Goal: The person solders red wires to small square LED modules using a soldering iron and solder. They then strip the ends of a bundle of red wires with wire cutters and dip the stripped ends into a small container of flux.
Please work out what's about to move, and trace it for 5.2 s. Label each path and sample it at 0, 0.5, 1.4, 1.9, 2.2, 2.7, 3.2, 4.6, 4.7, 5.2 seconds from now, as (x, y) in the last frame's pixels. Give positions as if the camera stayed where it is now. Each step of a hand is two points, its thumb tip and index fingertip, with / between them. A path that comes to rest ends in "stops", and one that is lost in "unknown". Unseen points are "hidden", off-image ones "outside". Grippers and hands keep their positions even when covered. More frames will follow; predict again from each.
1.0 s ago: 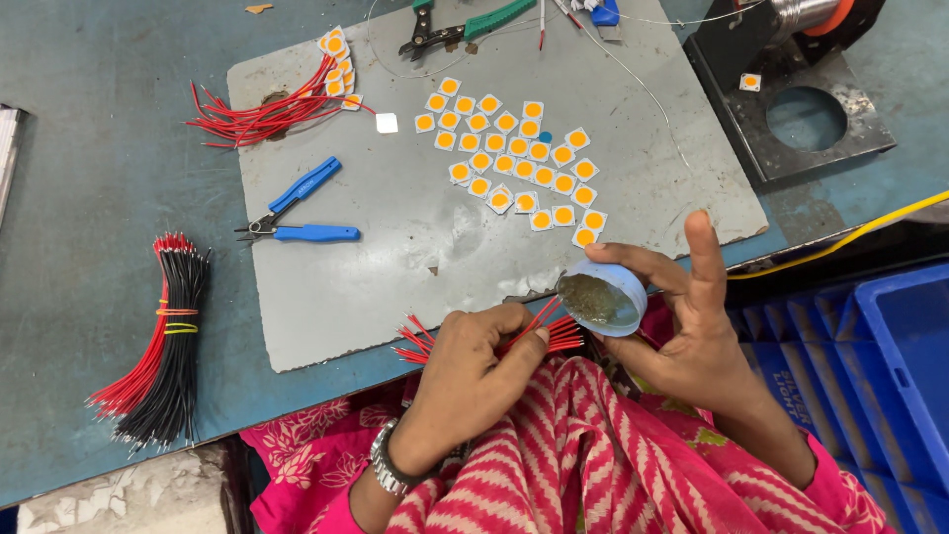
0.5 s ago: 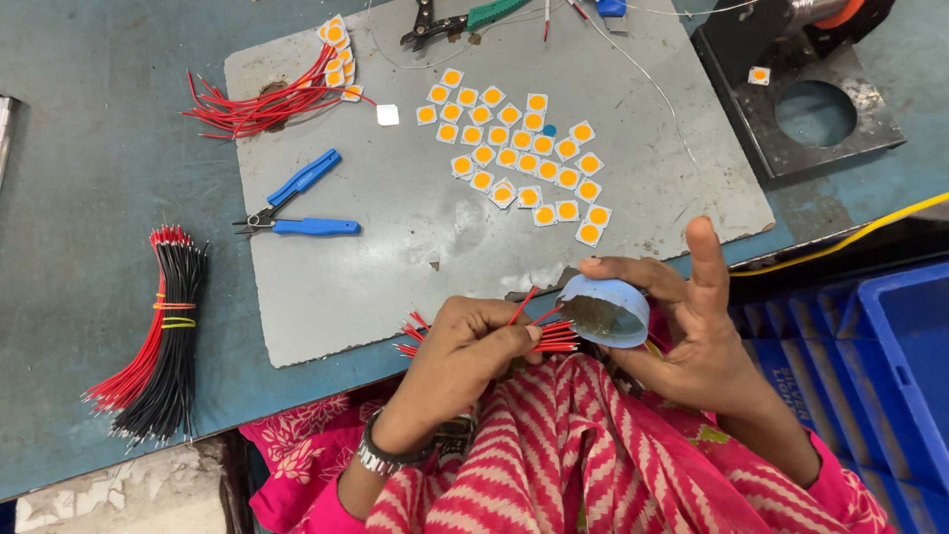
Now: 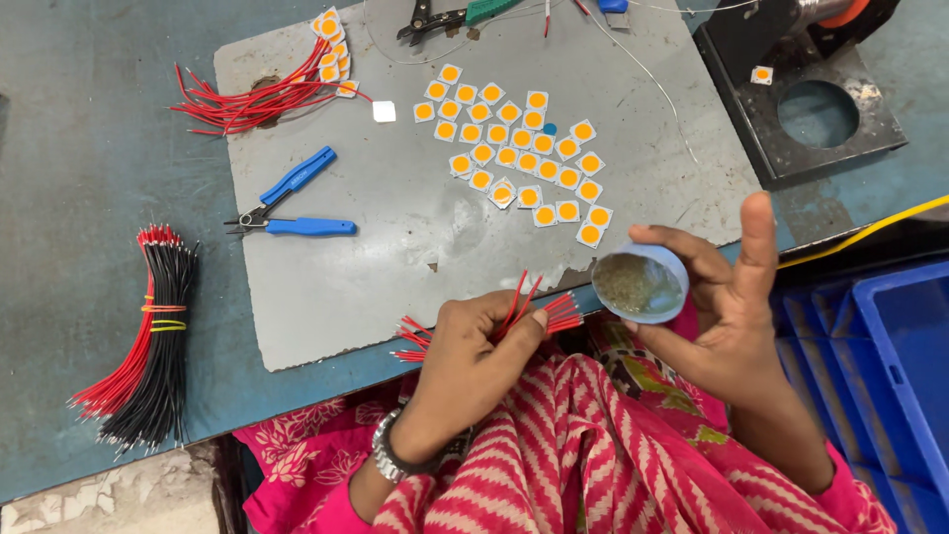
small blue flux container: (641, 283) (605, 295) (597, 300) (607, 290) (601, 294) (596, 296) (590, 299) (599, 306) (597, 308) (612, 291)
right hand: (632, 321)/(763, 199) (593, 328)/(705, 222) (587, 331)/(693, 233) (596, 321)/(716, 220) (591, 329)/(710, 223) (588, 332)/(702, 223) (586, 333)/(698, 225) (588, 334)/(712, 241) (585, 334)/(708, 245) (603, 320)/(740, 226)

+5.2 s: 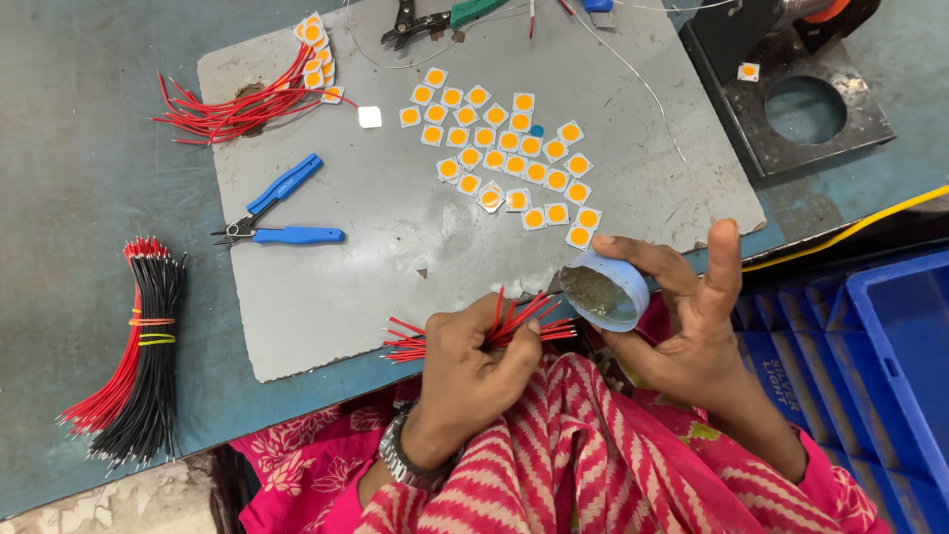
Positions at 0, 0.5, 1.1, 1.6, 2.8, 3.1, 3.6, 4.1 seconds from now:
small bunch of red wires: (476, 334) (470, 329) (465, 333) (466, 334) (465, 331) (465, 331) (367, 316) (388, 242)
small blue flux container: (603, 292) (608, 283) (590, 296) (581, 305) (592, 294) (583, 299) (659, 220) (668, 178)
left hand: (529, 321)/(517, 334) (526, 314)/(521, 310) (520, 321)/(512, 331) (522, 322)/(526, 318) (529, 322)/(515, 326) (529, 323)/(526, 312) (438, 294)/(425, 290) (450, 258)/(444, 240)
right hand: (596, 321)/(728, 226) (595, 315)/(736, 218) (577, 327)/(711, 235) (570, 336)/(698, 246) (583, 325)/(716, 234) (578, 325)/(703, 247) (631, 254)/(782, 156) (607, 200)/(648, 108)

